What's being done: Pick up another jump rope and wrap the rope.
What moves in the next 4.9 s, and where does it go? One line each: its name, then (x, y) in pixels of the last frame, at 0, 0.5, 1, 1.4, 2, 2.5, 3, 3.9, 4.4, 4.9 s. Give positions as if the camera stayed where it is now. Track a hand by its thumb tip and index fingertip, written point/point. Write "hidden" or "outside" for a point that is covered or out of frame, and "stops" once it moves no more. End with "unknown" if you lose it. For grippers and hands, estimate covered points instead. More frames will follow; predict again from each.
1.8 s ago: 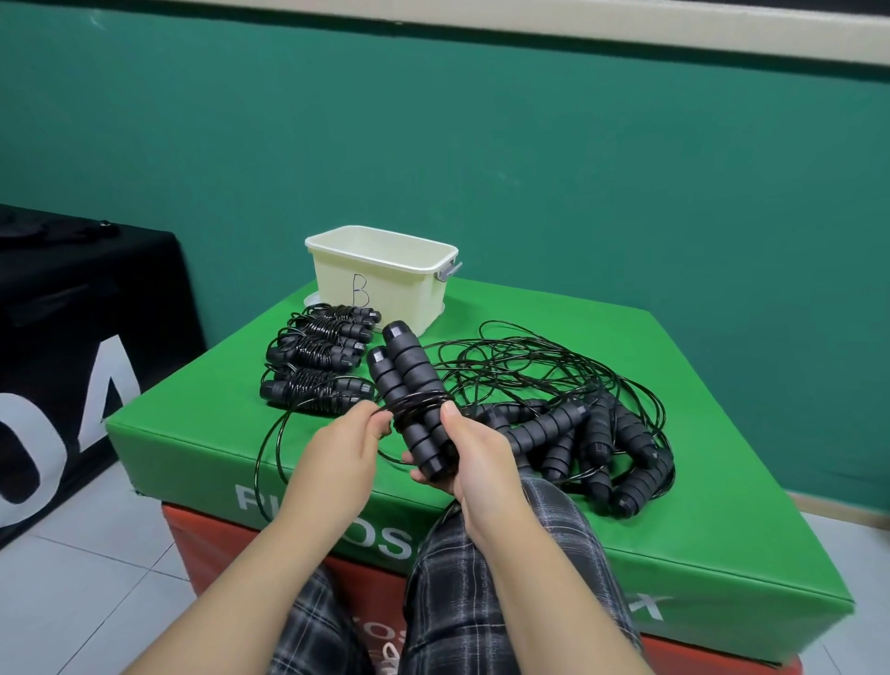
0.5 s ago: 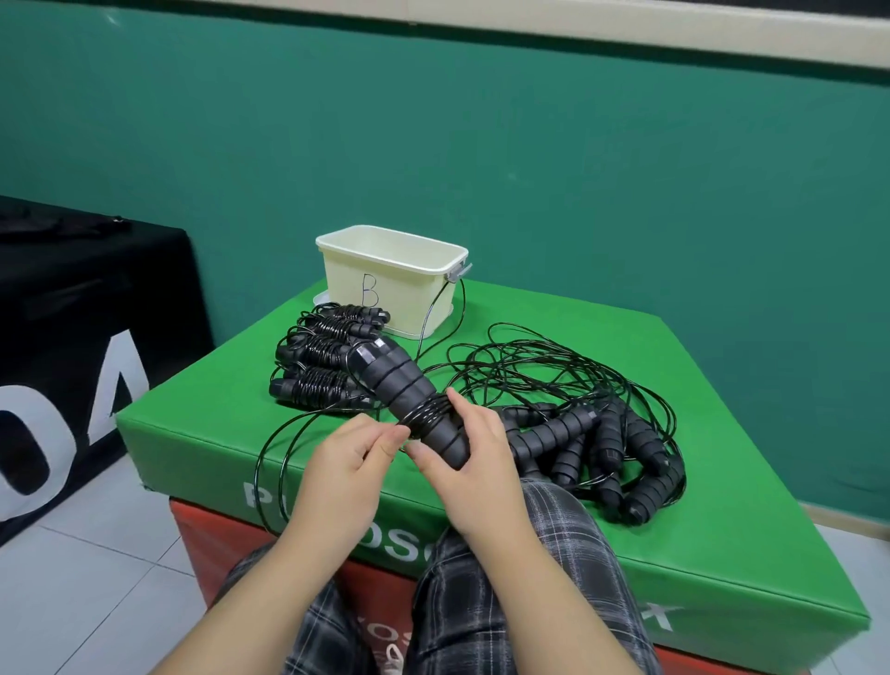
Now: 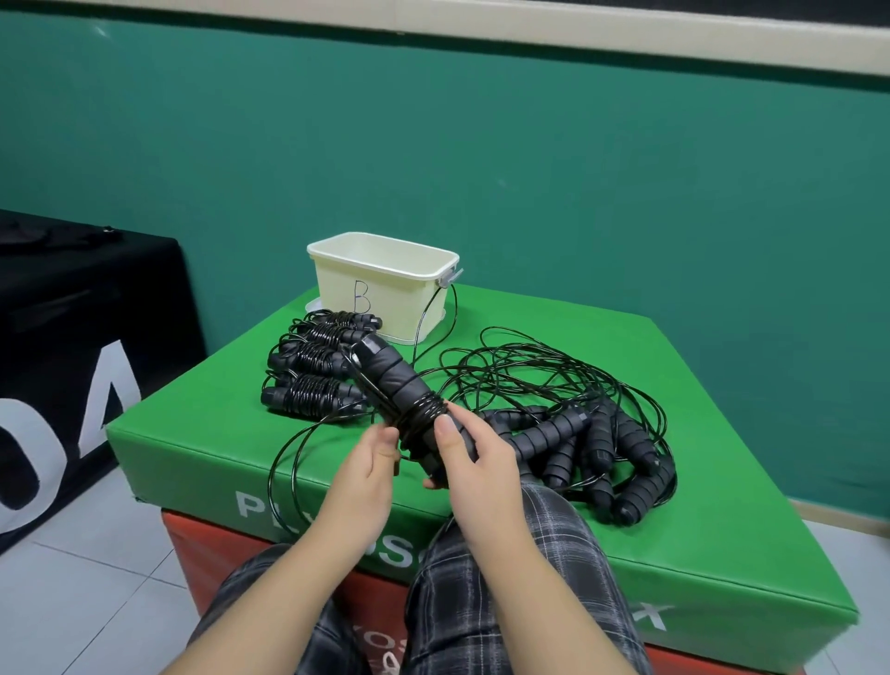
black jump rope with foam handles: (410, 406) (406, 408) (413, 410) (435, 396) (429, 401) (424, 404) stops
left hand: (392, 414)/(409, 434) (405, 416)/(407, 459) (404, 426)/(418, 439) (394, 419)/(404, 415) (412, 411)/(415, 440) (406, 431)/(414, 456) (397, 418)/(413, 425) (400, 428)/(428, 433) (413, 432)/(418, 455) (402, 419)/(388, 472)
right hand: (437, 418)/(437, 398) (424, 428)/(418, 386) (403, 447)/(447, 376) (437, 417)/(450, 393) (464, 406)/(438, 422) (429, 427)/(449, 382) (414, 433)/(448, 388) (436, 417)/(448, 387) (418, 429)/(455, 371) (411, 439)/(464, 372)

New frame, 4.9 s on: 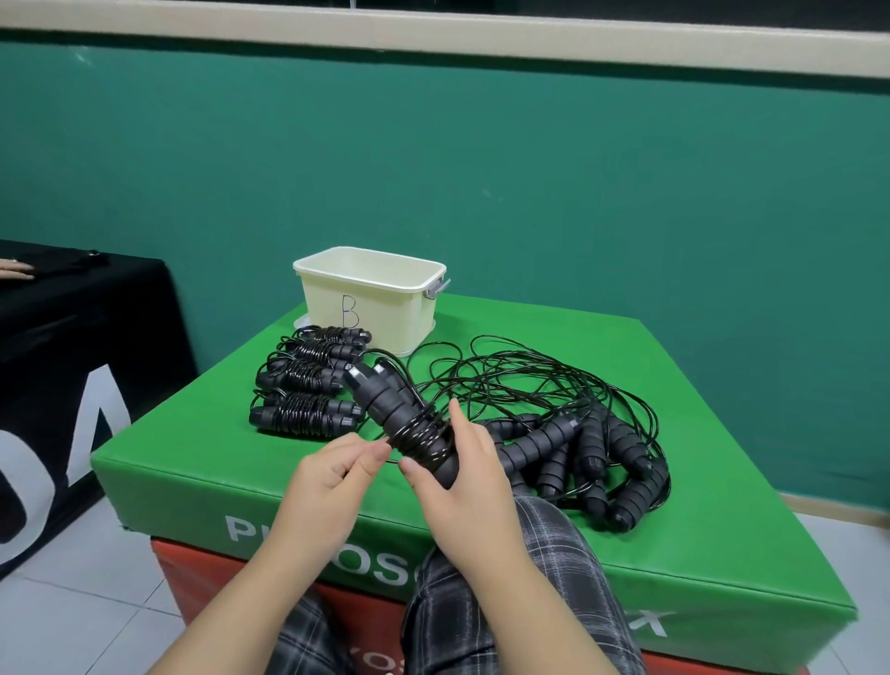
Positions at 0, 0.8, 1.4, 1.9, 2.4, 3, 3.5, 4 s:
black jump rope with foam handles: (413, 426) (413, 431) (407, 440) (413, 429) (413, 438) (415, 436) (427, 432) (412, 448)
left hand: (388, 436)/(376, 491) (392, 422)/(373, 476) (369, 436)/(374, 483) (370, 444)/(381, 461) (391, 424)/(388, 475) (395, 441)/(397, 478) (378, 443)/(384, 464) (387, 434)/(391, 488)
right hand: (398, 456)/(450, 385) (449, 426)/(439, 409) (385, 476)/(436, 396) (403, 447)/(426, 414) (426, 432)/(427, 408) (383, 462)/(439, 395) (410, 447)/(439, 411) (415, 438)/(423, 410)

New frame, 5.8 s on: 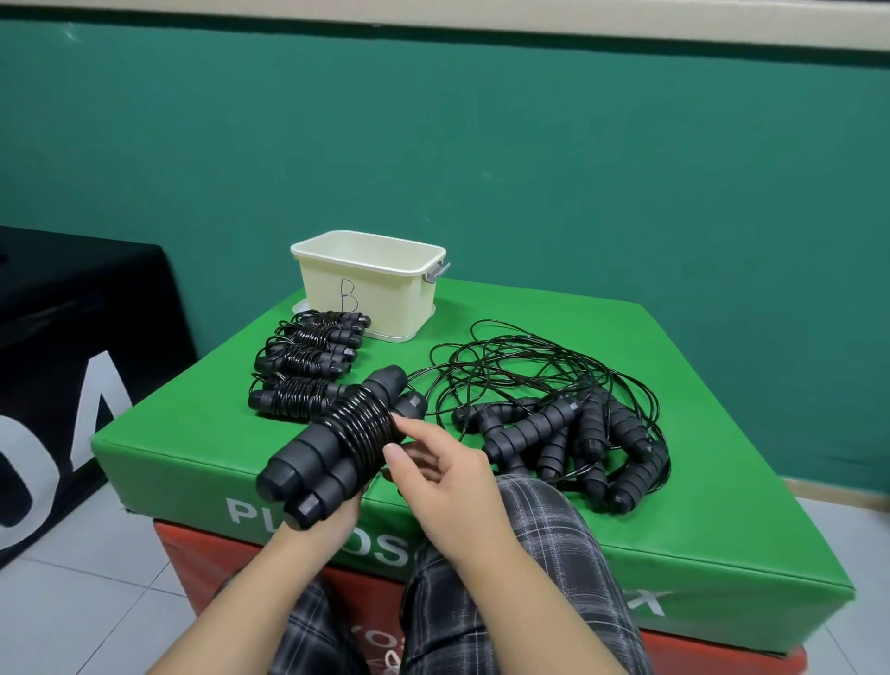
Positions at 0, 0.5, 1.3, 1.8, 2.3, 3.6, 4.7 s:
black jump rope with foam handles: hidden (389, 469) (423, 431) (394, 453) (395, 440) (394, 433) (380, 448)
right hand: (378, 451)/(372, 425) (363, 453)/(391, 444) (387, 440)/(426, 418) (373, 457)/(381, 447) (353, 485)/(414, 396) (405, 428)/(409, 401) (379, 456)/(379, 431)

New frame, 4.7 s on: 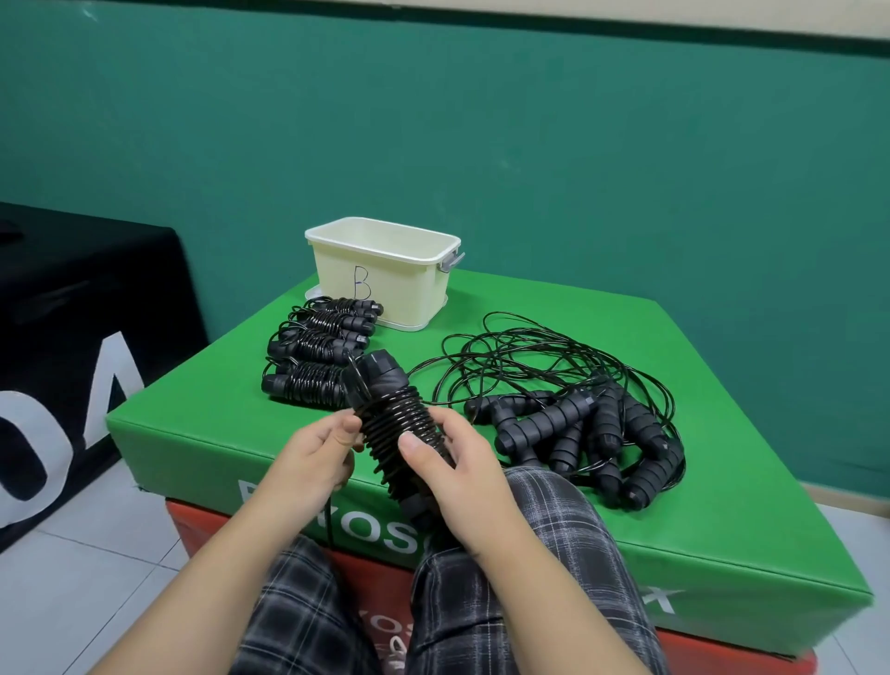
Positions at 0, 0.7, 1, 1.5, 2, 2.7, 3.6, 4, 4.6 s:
black jump rope with foam handles: (398, 434) (400, 434) (407, 430) (395, 429) (391, 434) (379, 437) (413, 481) (426, 487) (498, 467)
left hand: (360, 414)/(367, 429) (366, 425)/(353, 467) (369, 428)/(361, 465) (367, 430)/(386, 428) (341, 433)/(337, 398) (400, 408)/(389, 406) (428, 467)/(426, 416) (440, 466)/(440, 426) (525, 420)/(502, 403)
right hand: (398, 441)/(397, 418) (363, 478)/(421, 379) (382, 456)/(431, 381) (381, 460)/(414, 404) (371, 472)/(398, 413) (362, 488)/(388, 410) (476, 393)/(457, 384) (494, 389)/(465, 406) (561, 377)/(552, 425)

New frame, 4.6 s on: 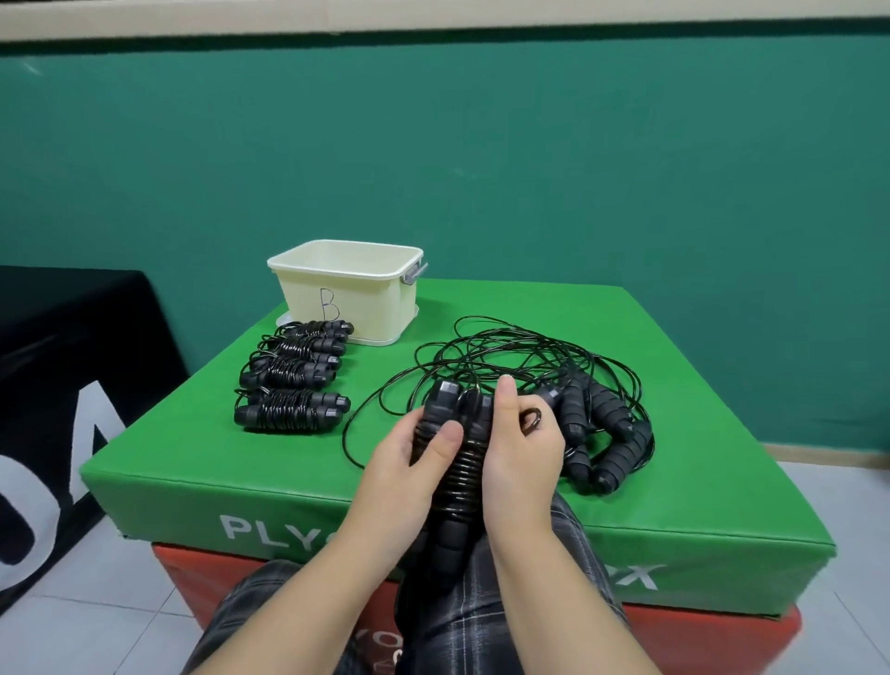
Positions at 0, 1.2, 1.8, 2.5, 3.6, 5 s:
black jump rope with foam handles: (455, 470) (458, 460) (436, 474) (474, 508) (461, 502) (470, 512)
left hand: (470, 422)/(456, 408) (492, 429)/(486, 395) (449, 414)/(447, 426) (519, 463)/(490, 465) (494, 449)/(463, 432) (509, 451)/(481, 420)
right hand: (507, 376)/(502, 424) (564, 378)/(519, 411) (569, 394)/(541, 430) (523, 360)/(517, 440) (530, 421)/(514, 420) (531, 442)/(514, 465)

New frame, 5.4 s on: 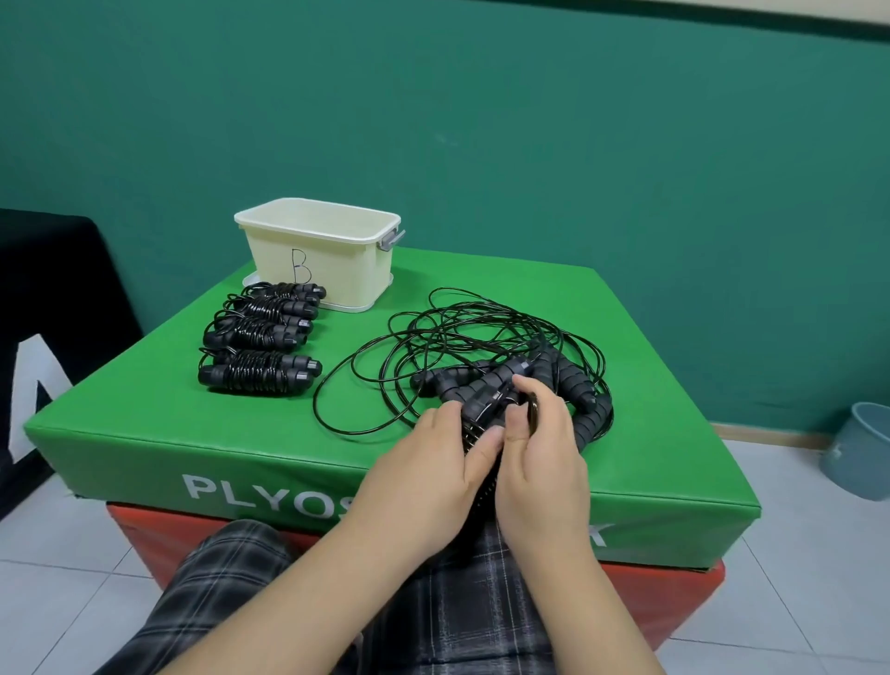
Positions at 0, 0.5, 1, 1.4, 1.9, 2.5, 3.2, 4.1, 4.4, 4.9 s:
black jump rope with foam handles: (480, 466) (477, 476) (486, 484) (480, 495) (491, 492) (497, 492) (493, 495) (504, 501) (495, 506) (483, 503)
left hand: (498, 422)/(469, 406) (487, 408)/(472, 400) (506, 418)/(497, 404) (516, 429)/(503, 419) (509, 430)/(499, 418) (506, 431)/(502, 425) (506, 428)/(497, 418) (509, 439)/(504, 427) (508, 437)/(508, 435) (489, 424)/(485, 426)
right hand: (507, 403)/(502, 374) (511, 429)/(558, 368) (508, 425)/(536, 382) (516, 424)/(530, 373) (522, 430)/(537, 395) (523, 427)/(525, 401) (517, 424)/(515, 383) (526, 420)/(518, 405) (516, 442)/(510, 436) (495, 449)/(505, 397)

